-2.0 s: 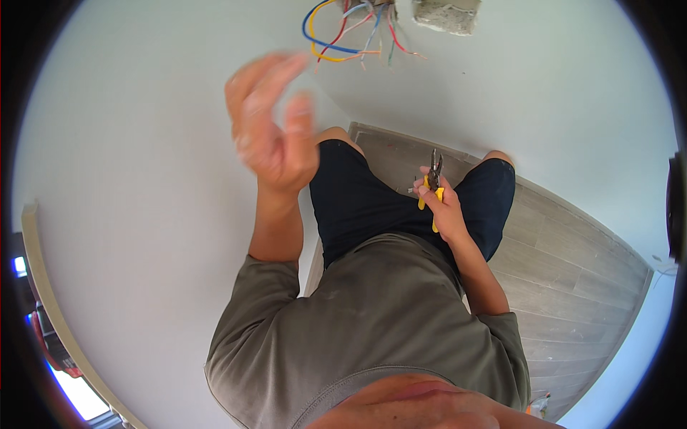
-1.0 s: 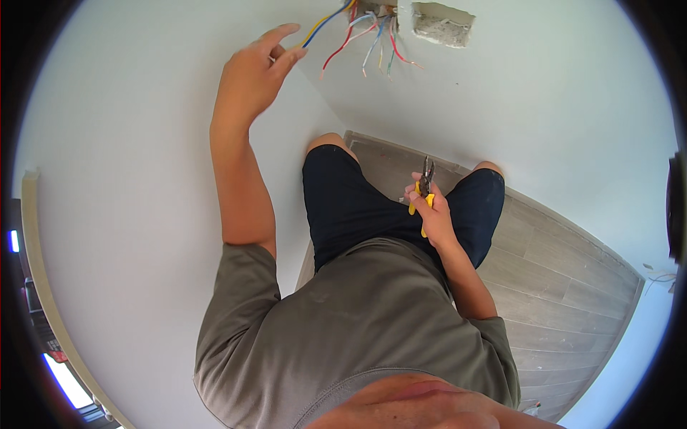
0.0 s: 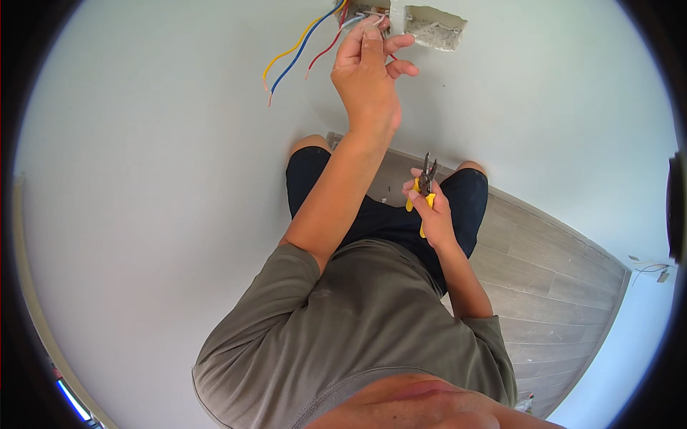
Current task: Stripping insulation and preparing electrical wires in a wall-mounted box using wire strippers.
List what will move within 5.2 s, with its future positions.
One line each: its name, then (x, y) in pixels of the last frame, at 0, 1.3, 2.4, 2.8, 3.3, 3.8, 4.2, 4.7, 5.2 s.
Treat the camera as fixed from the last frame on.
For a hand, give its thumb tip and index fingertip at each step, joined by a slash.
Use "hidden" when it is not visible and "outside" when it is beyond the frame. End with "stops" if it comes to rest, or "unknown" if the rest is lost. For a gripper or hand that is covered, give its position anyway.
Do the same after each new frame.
yellow-handled wire strippers: (425, 188) (438, 50) (428, 31) (427, 28) (441, 37) (436, 48) (424, 72) (537, 92) (448, 173)
left hand: (372, 31)/(381, 20) (385, 16)/(401, 13) (391, 18)/(399, 25) (392, 15)/(398, 17) (416, 20)/(417, 25) (422, 34)/(399, 40) (422, 53)/(387, 50) (419, 49)/(393, 51) (392, 32)/(416, 18)
right hand: (411, 194)/(413, 173) (442, 72)/(448, 31) (448, 40)/(433, 3) (445, 21)/(441, 4) (449, 35)/(460, 25) (424, 65)/(437, 45) (414, 94)/(397, 76) (492, 88)/(508, 66) (431, 175)/(442, 149)

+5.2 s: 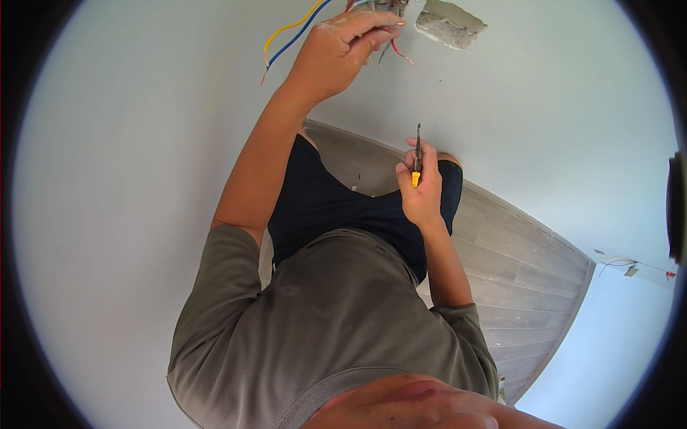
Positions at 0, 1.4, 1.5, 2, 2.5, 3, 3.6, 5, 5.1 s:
yellow-handled wire strippers: (416, 166) (399, 162) (395, 162) (399, 167) (425, 167) (452, 109) (432, 90) (423, 142) (425, 134)
yellow wire: (290, 27) (293, 2) (300, 11) (283, 41) stops
dark blue wire: (295, 38) (320, 16) (317, 20) (242, 74) stops
long red wire: (349, 5) (349, 5) (349, 5) (337, 19) (370, 43) (334, 24) (310, 29) (319, 45) (320, 44)
left hand: (375, 32)/(401, 20) (265, 36)/(268, 9) (270, 50)/(269, 23) (290, 44)/(309, 32) (326, 73)/(349, 62) (306, 44)/(322, 45) (322, 37)/(339, 45) (356, 42)/(365, 46) (359, 42)/(367, 45)
right hand: (400, 167)/(412, 143) (403, 156)/(389, 135) (399, 158)/(385, 138) (410, 150)/(389, 150) (427, 129)/(412, 138) (430, 73)/(422, 63) (401, 58)/(395, 40) (385, 56)/(383, 53) (387, 54)/(382, 54)

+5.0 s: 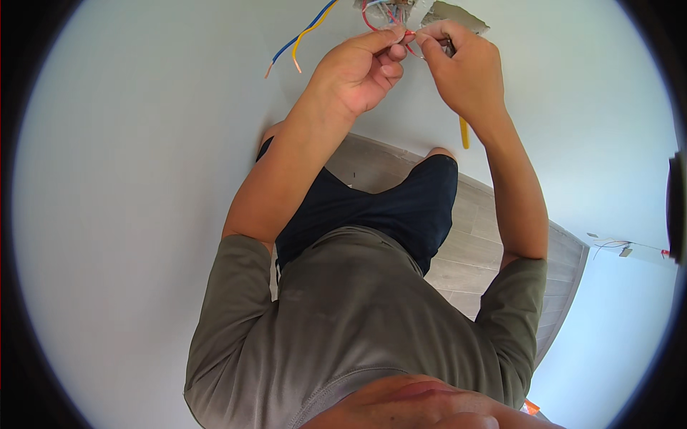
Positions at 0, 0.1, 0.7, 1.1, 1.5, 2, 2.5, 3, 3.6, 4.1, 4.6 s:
yellow-handled wire strippers: (463, 127) (463, 120) (527, 68) (526, 66) (453, 107) (530, 59) (525, 58) (517, 135) (492, 112) hidden outside
long red wire: (368, 23) (368, 22) (373, 16) (370, 17) (365, 21) (368, 20) (370, 18) (376, 18) (386, 16) (398, 17) (414, 21)
left hand: (400, 25)/(405, 31) (402, 26)/(406, 31) (402, 14)/(409, 22) (402, 16)/(408, 24) (392, 27)/(396, 27) (400, 28)/(402, 25) (402, 27)/(402, 24) (404, 26)/(407, 24) (412, 31)/(414, 31) (420, 25)/(422, 25) (391, 58)/(414, 69)
right hand: (428, 42)/(424, 39) (429, 40)/(422, 40) (443, 39)/(438, 26) (436, 36)/(440, 34) (419, 32)/(425, 45) (428, 36)/(439, 31) (436, 40)/(433, 35) (438, 37)/(440, 36) (427, 32)/(440, 49) (443, 32)/(442, 43) (527, 39)/outside

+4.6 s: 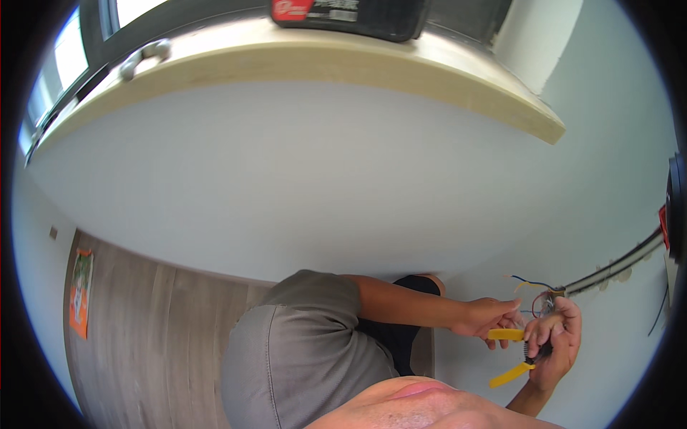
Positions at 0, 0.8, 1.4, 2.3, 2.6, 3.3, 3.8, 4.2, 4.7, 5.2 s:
yellow-handled wire strippers: (523, 352) (278, 109) (172, 24) hidden hidden hidden hidden hidden hidden hidden
grey-handled needle-nose pliers: (145, 57) (145, 57) (134, 55) (450, 325) (480, 345) (527, 366) (543, 347) (546, 340) (518, 338) (507, 357)
long red wire: (535, 306) (535, 306) (535, 306) (535, 306) (535, 306) (539, 290) stops
left hand: (517, 311)/(517, 323) outside (139, 55)/(141, 26) unknown
right hand: (557, 323)/(558, 293) (460, 353)/(456, 319) (460, 354)/(457, 325) (457, 358)/(441, 333) (475, 374)/(450, 350) (518, 373)/(517, 364) (541, 356)/(539, 365) (545, 348)/(546, 363) (521, 336)/(504, 342) (508, 352)/(498, 348)

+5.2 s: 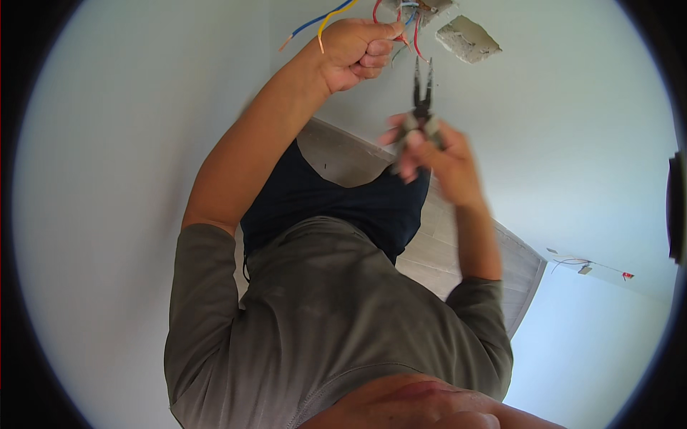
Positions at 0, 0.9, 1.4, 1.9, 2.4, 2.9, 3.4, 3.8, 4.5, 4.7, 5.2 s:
grey-handled needle-nose pliers: (421, 116) (444, 49) (406, 90) (383, 121) (421, 82) (419, 75) (414, 83) (418, 120) (419, 100) (423, 94) (426, 98)
long red wire: (376, 14) (374, 18) (370, 26) (386, 42) (380, 43) (365, 26) (410, 5) (395, 14) (397, 15) stops
left hand: (402, 23)/(388, 38) (401, 29)/(396, 40) (388, 26)/(389, 40) (386, 27)/(387, 44) (383, 29)/(378, 44) (381, 28)/(370, 41) (395, 15)/(406, 30) (404, 21)/(405, 38) (410, 24)/(408, 42) (413, 26)/(412, 42) (411, 28)/(414, 42)
right hand: (415, 123)/(397, 124) (461, 60)/(489, 64) (403, 88)/(393, 113) (378, 131)/(355, 124) (425, 99)/(433, 116) (419, 86)/(436, 103) (402, 90)/(394, 110) (402, 126)/(391, 107) (407, 116)/(409, 109) (413, 109)/(422, 96) (415, 111)/(429, 96)

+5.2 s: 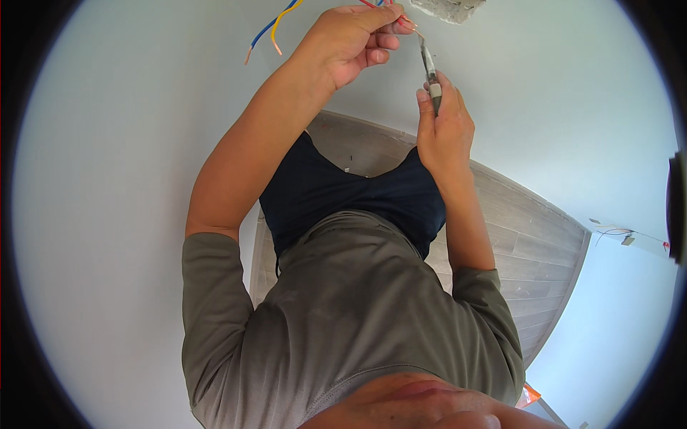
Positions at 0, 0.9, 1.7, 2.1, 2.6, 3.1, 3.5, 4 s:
grey-handled needle-nose pliers: (432, 77) (441, 65) (436, 66) (445, 58) (449, 60) (433, 68) (422, 80) (460, 53)
long red wire: (368, 4) (369, 11) (386, 28) (395, 23) (394, 25) (392, 23) (408, 16) (408, 15)
left hand: (394, 7)/(403, 21) (390, 14)/(394, 27) (372, 28)/(381, 19) (377, 24)/(393, 16) (384, 24)/(394, 18) (388, 21)/(393, 13) (398, 14)/(406, 6) (402, 15)/(406, 6)
right hand: (423, 93)/(435, 74) (448, 91)/(457, 75) (441, 79)/(450, 72) (452, 74)/(458, 65) (451, 70)/(459, 64) (424, 76)/(428, 90) (430, 80)/(405, 91) (469, 66)/(484, 72)

